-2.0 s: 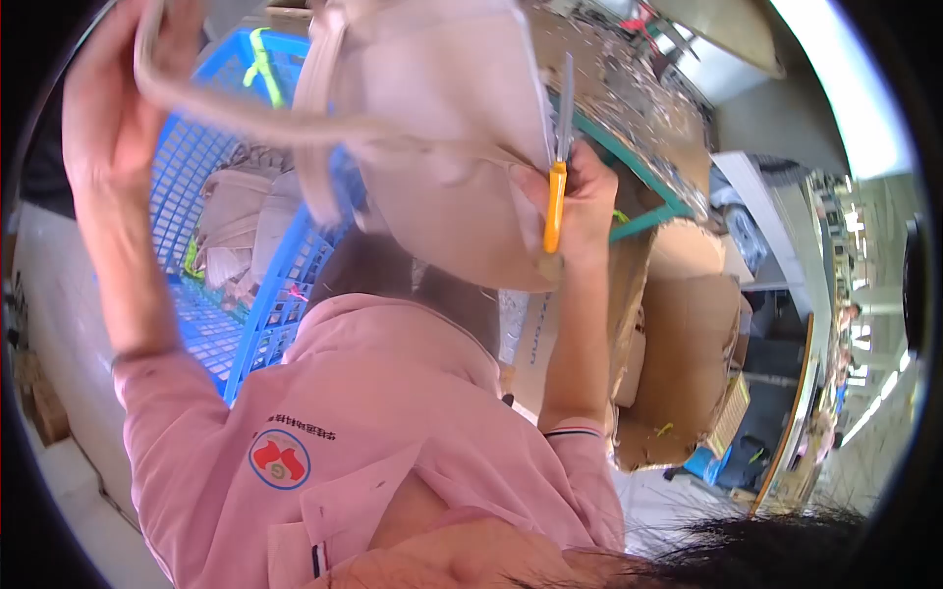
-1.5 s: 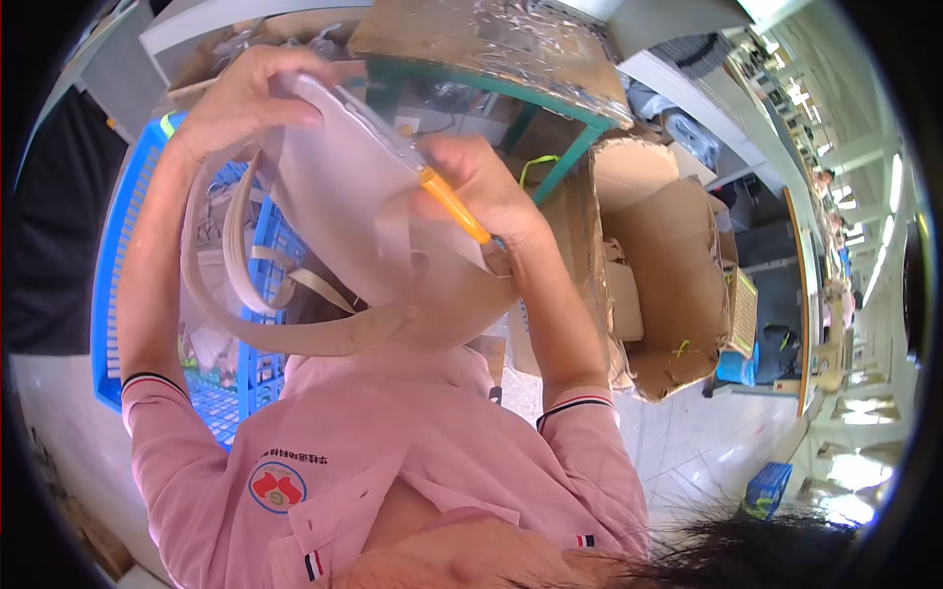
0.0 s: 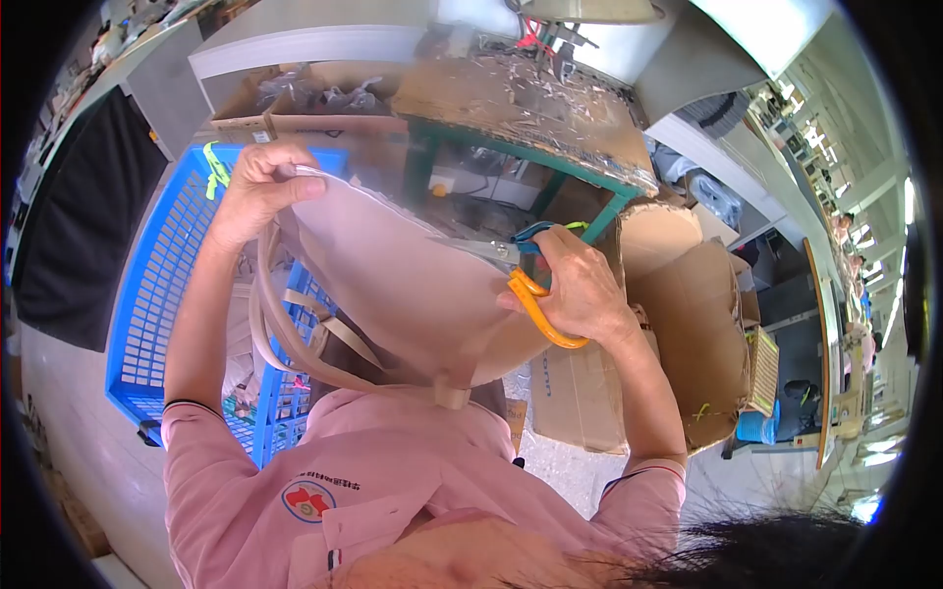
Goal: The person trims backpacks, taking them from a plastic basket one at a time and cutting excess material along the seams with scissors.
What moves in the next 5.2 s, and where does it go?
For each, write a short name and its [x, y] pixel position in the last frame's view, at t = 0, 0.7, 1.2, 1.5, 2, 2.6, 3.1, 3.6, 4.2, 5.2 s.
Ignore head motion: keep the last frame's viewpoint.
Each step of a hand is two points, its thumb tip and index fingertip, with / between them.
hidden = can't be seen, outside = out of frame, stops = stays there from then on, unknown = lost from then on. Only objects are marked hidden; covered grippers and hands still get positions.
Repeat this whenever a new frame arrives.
beige backpack: [405, 287] [369, 287] [359, 294] [351, 290] [351, 292] [358, 295] [376, 285] [406, 253] [498, 148] [512, 139]
scissors with orange and teal handles: [516, 268] [472, 262] [449, 260] [439, 251] [433, 248] [439, 248] [470, 235] [528, 229] [605, 144] [616, 125]
left hand: [322, 189]/[314, 182] [298, 198]/[291, 194] [300, 203]/[290, 201] [300, 204]/[289, 202] [313, 214]/[301, 208] [328, 222]/[315, 209] [336, 217]/[322, 205] [373, 164]/[361, 158] [503, 54]/[492, 52] [522, 51]/[505, 42]
right hand: [505, 299]/[542, 258] [463, 298]/[515, 271] [432, 295]/[487, 269] [426, 286]/[477, 260] [417, 280]/[474, 254] [430, 281]/[476, 255] [448, 273]/[486, 262] [500, 264]/[522, 260] [577, 157]/[588, 165] [592, 132]/[602, 135]

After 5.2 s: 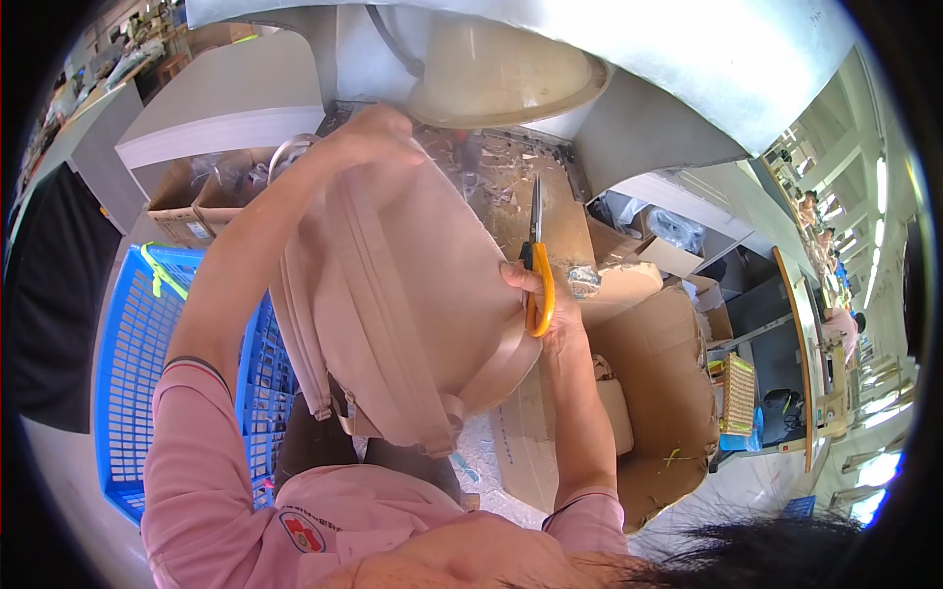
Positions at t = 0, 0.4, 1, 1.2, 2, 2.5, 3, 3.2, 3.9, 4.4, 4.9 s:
beige backpack: [405, 294] [399, 297] [404, 305] [404, 309] [408, 338] [347, 400] [346, 405] [346, 406] [345, 408] [366, 377] [366, 376]
scissors with orange and teal handles: [536, 250] [543, 271] [551, 293] [551, 292] [543, 344] [432, 424] [432, 423] [431, 424] [421, 425] [480, 420] [502, 422]
left hand: [413, 160]/[389, 153] [416, 170]/[402, 155] [418, 179]/[411, 146] [423, 180]/[414, 148] [390, 233]/[390, 209] [285, 347]/[281, 333] [300, 370]/[302, 358] [299, 373]/[302, 361] [327, 405]/[336, 400] [296, 324]/[299, 290] [304, 299]/[298, 290]
right hand: [503, 268]/[518, 264] [507, 293]/[522, 287] [514, 314]/[531, 307] [514, 311]/[531, 305] [504, 358]/[522, 360] [417, 427]/[443, 428] [412, 433]/[437, 424] [411, 433]/[435, 425] [411, 433]/[428, 435] [448, 433]/[464, 428] [470, 438]/[481, 432]

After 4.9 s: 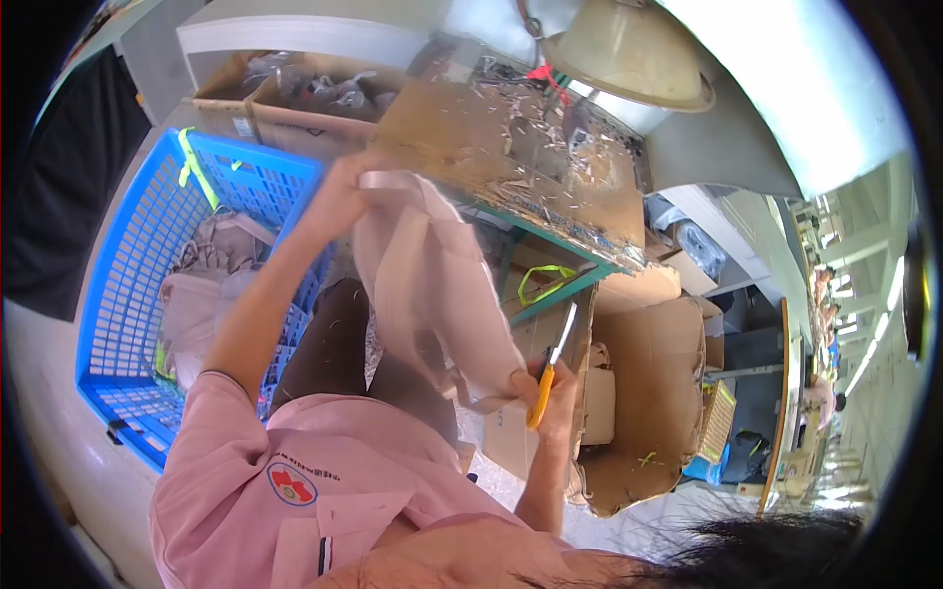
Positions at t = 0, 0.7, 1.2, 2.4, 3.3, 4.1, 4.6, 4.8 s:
beige backpack: [439, 287] [470, 285] [467, 283] [478, 289] [484, 294] [469, 204] [462, 188] [466, 187]
scissors with orange and teal handles: [551, 364] [568, 310] [563, 303] [582, 304] [600, 298] [592, 251] [589, 224] [594, 218]
left hand: [398, 194]/[395, 184] [418, 204]/[416, 186] [405, 195]/[415, 179] [418, 202]/[430, 189] [447, 221]/[451, 203] [449, 99]/[446, 95] [485, 78]/[478, 75] [491, 75]/[484, 71]
right hand: [518, 373]/[528, 370] [537, 335]/[584, 320] [532, 324]/[575, 319] [558, 328]/[602, 315] [581, 330]/[625, 310] [549, 258]/[555, 262] [552, 222]/[555, 230] [555, 218]/[558, 227]

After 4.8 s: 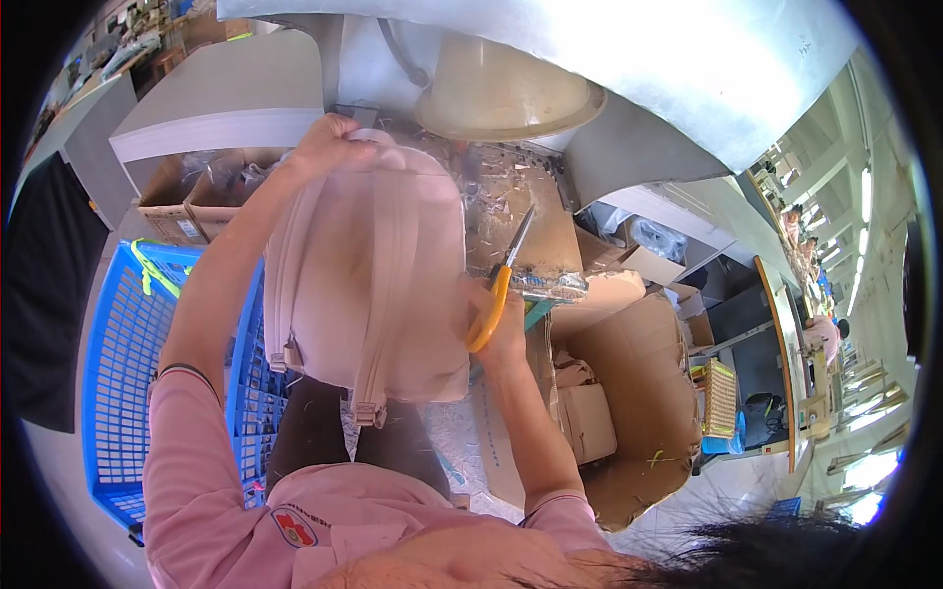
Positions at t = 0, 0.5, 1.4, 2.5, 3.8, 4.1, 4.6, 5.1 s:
beige backpack: [371, 272] [360, 291] [360, 348] [345, 400] [338, 401] [339, 405] stops
scissors with orange and teal handles: [504, 268] [488, 306] [462, 402] [474, 378] [467, 375] [466, 381] [448, 362] [448, 373]
left hand: [371, 151]/[367, 146] [387, 183]/[374, 167] [294, 323]/[303, 316] [337, 370]/[326, 356] [333, 383]/[321, 370] [338, 386]/[325, 374] [343, 389]/[336, 370] [293, 374]/[292, 358]
right hand: [464, 280]/[470, 288] [450, 316]/[452, 314] [429, 401]/[432, 369] [469, 406]/[506, 372] [463, 401]/[499, 378] [460, 408]/[496, 383] [433, 394]/[443, 372] [440, 399]/[458, 378]

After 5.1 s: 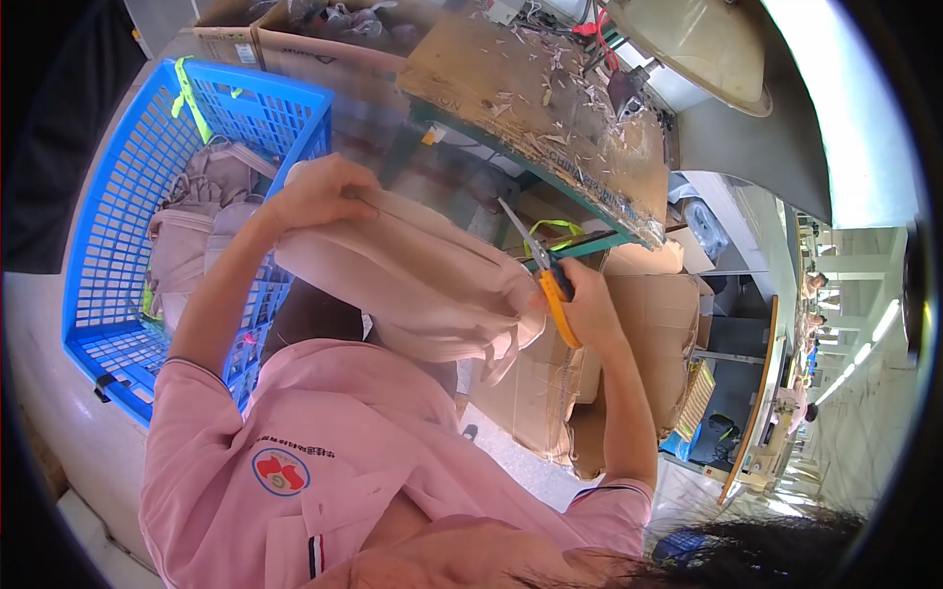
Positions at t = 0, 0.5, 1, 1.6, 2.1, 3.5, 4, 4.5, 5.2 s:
beige backpack: [413, 272] [408, 270] [390, 268] [379, 269] [371, 271] [336, 280] [328, 289] [321, 290] [321, 298]
scissors with orange and teal handles: [545, 268] [519, 253] [496, 246] [475, 245] [461, 240] [419, 238] [403, 236] [390, 237] [368, 239]
left hand: [366, 218]/[371, 199] [370, 223]/[373, 200] [354, 219]/[359, 197] [353, 227]/[354, 207] [346, 229]/[346, 210] [281, 242]/[282, 220] [280, 247]/[281, 224] [279, 250]/[280, 229] [287, 254]/[286, 234]
right hand: [530, 292]/[549, 277] [513, 285]/[555, 253] [484, 278]/[534, 260] [468, 276]/[506, 252] [451, 272]/[501, 250] [409, 271]/[457, 238] [400, 271]/[438, 231] [380, 269]/[426, 235] [363, 275]/[405, 237]

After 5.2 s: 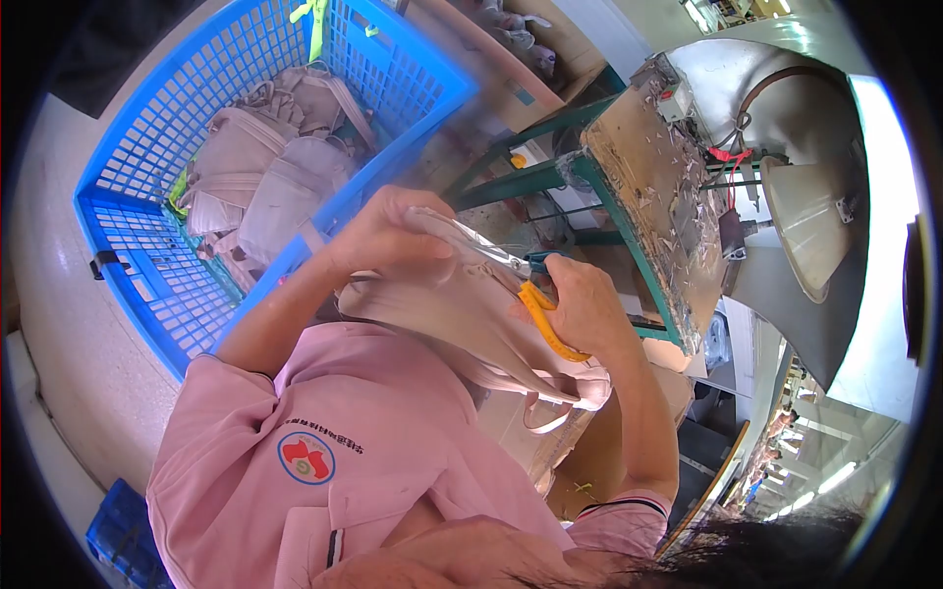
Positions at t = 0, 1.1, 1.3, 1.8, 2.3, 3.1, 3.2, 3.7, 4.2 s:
beige backpack: [469, 314] [464, 315] [462, 316] [458, 315] [455, 321] [451, 323] [450, 323] [454, 315] [456, 309]
scissors with orange and teal handles: [526, 275] [516, 273] [516, 275] [523, 273] [506, 271] [503, 266] [505, 266] [515, 259] [516, 254]
right hand: [511, 307]/[558, 289] [500, 307]/[550, 290] [500, 308]/[548, 290] [503, 307]/[548, 290] [488, 311]/[540, 285] [491, 305]/[540, 276] [493, 307]/[542, 278] [500, 300]/[551, 266] [502, 292]/[556, 261]

